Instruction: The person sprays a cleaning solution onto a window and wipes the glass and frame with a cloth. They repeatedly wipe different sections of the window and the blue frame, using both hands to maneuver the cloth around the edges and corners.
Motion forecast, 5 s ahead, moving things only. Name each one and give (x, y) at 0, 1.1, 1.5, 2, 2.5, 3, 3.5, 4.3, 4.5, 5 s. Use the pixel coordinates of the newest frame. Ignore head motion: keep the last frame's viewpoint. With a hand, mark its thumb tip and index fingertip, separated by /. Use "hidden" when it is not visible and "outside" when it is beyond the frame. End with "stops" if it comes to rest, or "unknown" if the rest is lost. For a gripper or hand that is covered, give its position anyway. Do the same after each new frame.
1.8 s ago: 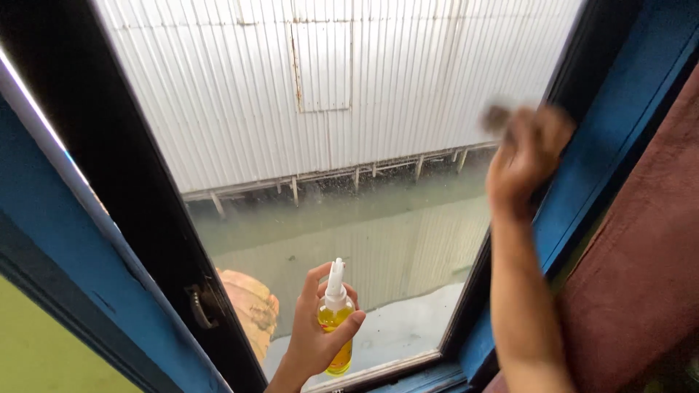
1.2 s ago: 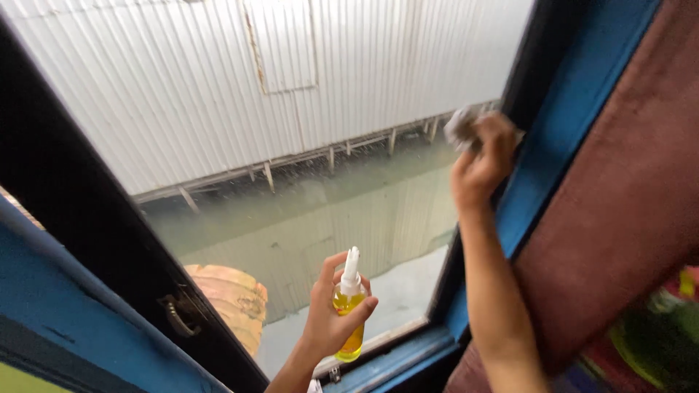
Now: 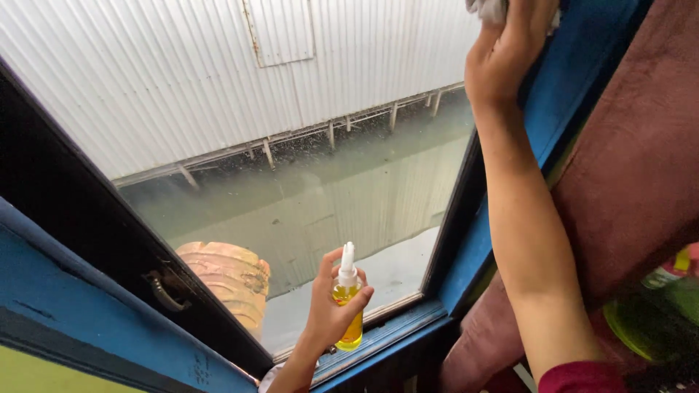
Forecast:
spray bottle with yellow liquid: (347, 303) (354, 312) (340, 317) (344, 312) (345, 311) (333, 325) (306, 322) (325, 315) (329, 319) (312, 326)
crumpled white wiping cloth: hidden (408, 289) (411, 280) (444, 113) (418, 248) (405, 289) (412, 217) (403, 147) (398, 214) (381, 307)
left hand: (372, 289)/(352, 255) (374, 309)/(355, 274) (361, 309)/(340, 281) (365, 301)/(343, 273) (365, 309)/(345, 276) (352, 320)/(331, 290) (327, 312)/(301, 288) (344, 307)/(321, 279) (348, 313)/(327, 284) (333, 321)/(309, 292)

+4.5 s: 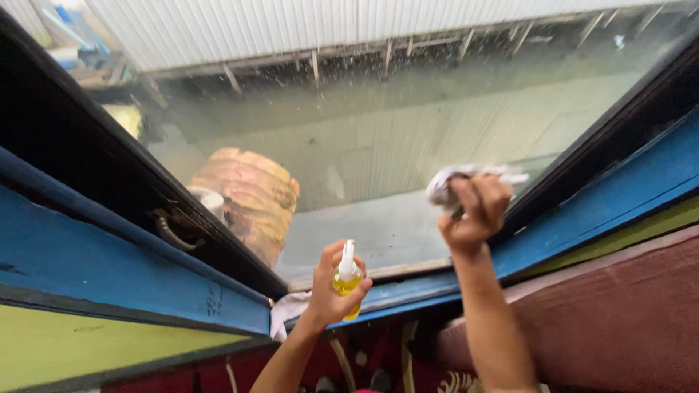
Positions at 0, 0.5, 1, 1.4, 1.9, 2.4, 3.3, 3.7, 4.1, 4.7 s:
spray bottle with yellow liquid: (348, 283) (328, 281) (312, 269) (316, 265) (317, 272) (299, 286) (281, 265) (295, 281) (284, 294) (264, 300)
crumpled white wiping cloth: (461, 183) (405, 266) (417, 224) outside (423, 191) (388, 269) (434, 47) (380, 229) (367, 269) (391, 109)
left hand: (371, 281)/(353, 245) (352, 282)/(331, 245) (335, 263)/(311, 231) (342, 258)/(320, 222) (341, 269)/(321, 234) (325, 286)/(302, 249) (308, 261)/(282, 224) (321, 280)/(294, 243) (310, 292)/(285, 260) (287, 292)/(259, 261)
right hand: (460, 197)/(453, 182) (403, 270)/(393, 267) (421, 233)/(421, 223) outside (410, 211)/(407, 194) (386, 275)/(374, 272) (418, 77)/(427, 44) (369, 232)/(370, 236) (361, 270)/(349, 273) (388, 138)/(402, 145)

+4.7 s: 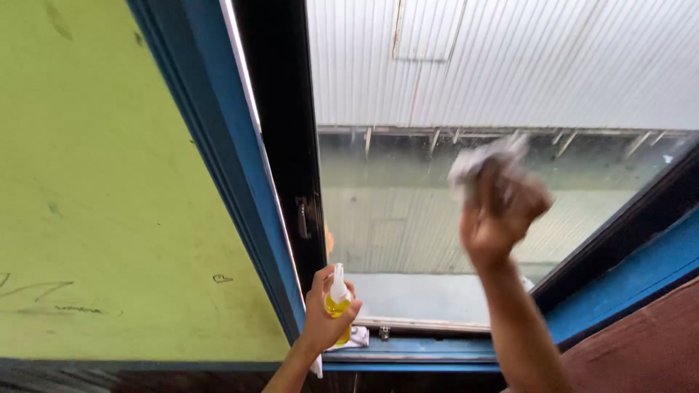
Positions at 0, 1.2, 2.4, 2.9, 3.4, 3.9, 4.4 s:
spray bottle with yellow liquid: (339, 306) (333, 327) (321, 318) (319, 334) (327, 344) (315, 366) (347, 382)
crumpled white wiping cloth: (484, 164) (382, 314) (370, 165) (351, 286) (356, 317) (345, 314) (413, 327)
left hand: (359, 303)/(341, 272) (354, 328)/(336, 297) (341, 314)/(323, 285) (339, 334)/(321, 307) (348, 352)/(323, 315) (330, 368)/(319, 348) (358, 390)/(350, 369)
right hand: (477, 184)/(489, 190) (380, 316)/(374, 318) (357, 177)/(347, 170) (336, 292)/(335, 292) (348, 320)/(341, 320) (338, 319)/(337, 318) (414, 328)/(403, 326)

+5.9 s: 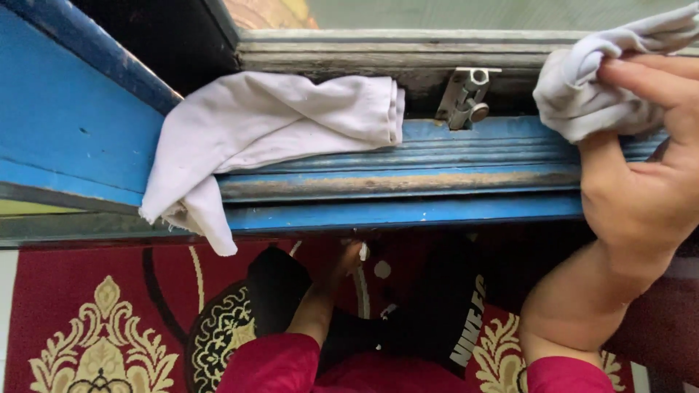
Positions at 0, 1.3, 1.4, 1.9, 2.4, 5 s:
crumpled white wiping cloth: (598, 83) (511, 168) hidden hidden hidden hidden
right hand: (593, 84)/(609, 62) (535, 189)/(533, 167) unknown

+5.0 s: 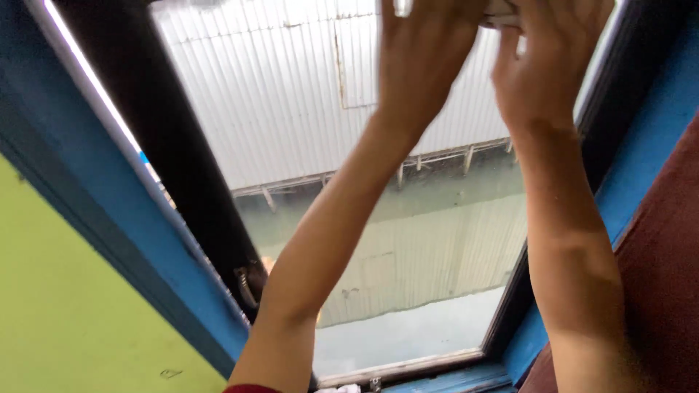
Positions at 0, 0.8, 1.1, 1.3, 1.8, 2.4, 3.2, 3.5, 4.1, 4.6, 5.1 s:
crumpled white wiping cloth: (500, 13) (645, 26) (623, 60) (621, 64) (602, 56) (455, 67) (264, 79) (255, 73) (230, 73) (206, 84) (228, 90)
left hand: (442, 19)/outside outside outside/(654, 7) outside/(652, 16) outside outside/(470, 15) (261, 30)/(255, 33) (229, 41)/(226, 28) (213, 101)/(206, 82) (235, 127)/(207, 114) (255, 128)/(232, 110)
right hand: (518, 18)/(508, 6) (636, 18)/(659, 29) (623, 44)/(650, 44) (621, 40)/(642, 48) (581, 59)/(606, 53) (441, 59)/(462, 74) (247, 88)/(266, 104) (234, 102)/(241, 71) (275, 81)/(243, 69) (234, 64)/(204, 81) (239, 70)/(231, 85)

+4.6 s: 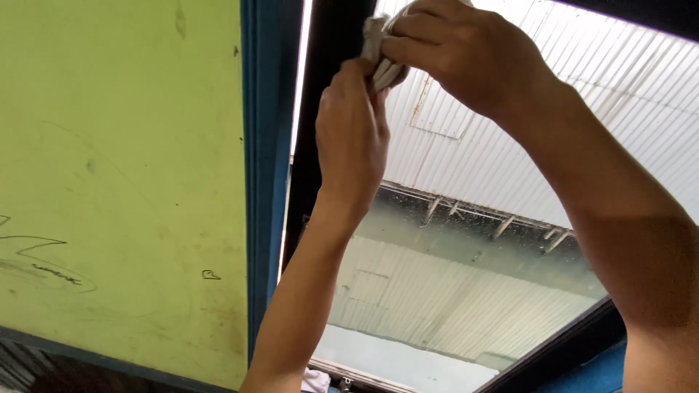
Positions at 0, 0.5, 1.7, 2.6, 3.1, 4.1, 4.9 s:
crumpled white wiping cloth: (386, 49) (399, 61) (560, 102) outside outside (687, 238) (680, 246)
left hand: (384, 93)/(372, 73) (402, 100)/(392, 78) (556, 153)/(540, 133) outside/(693, 192) outside outside outside
right hand: (414, 43)/(389, 46) (415, 50)/(406, 58) (587, 93)/(564, 105) outside outside (672, 218)/(682, 250) (677, 237)/(695, 253)

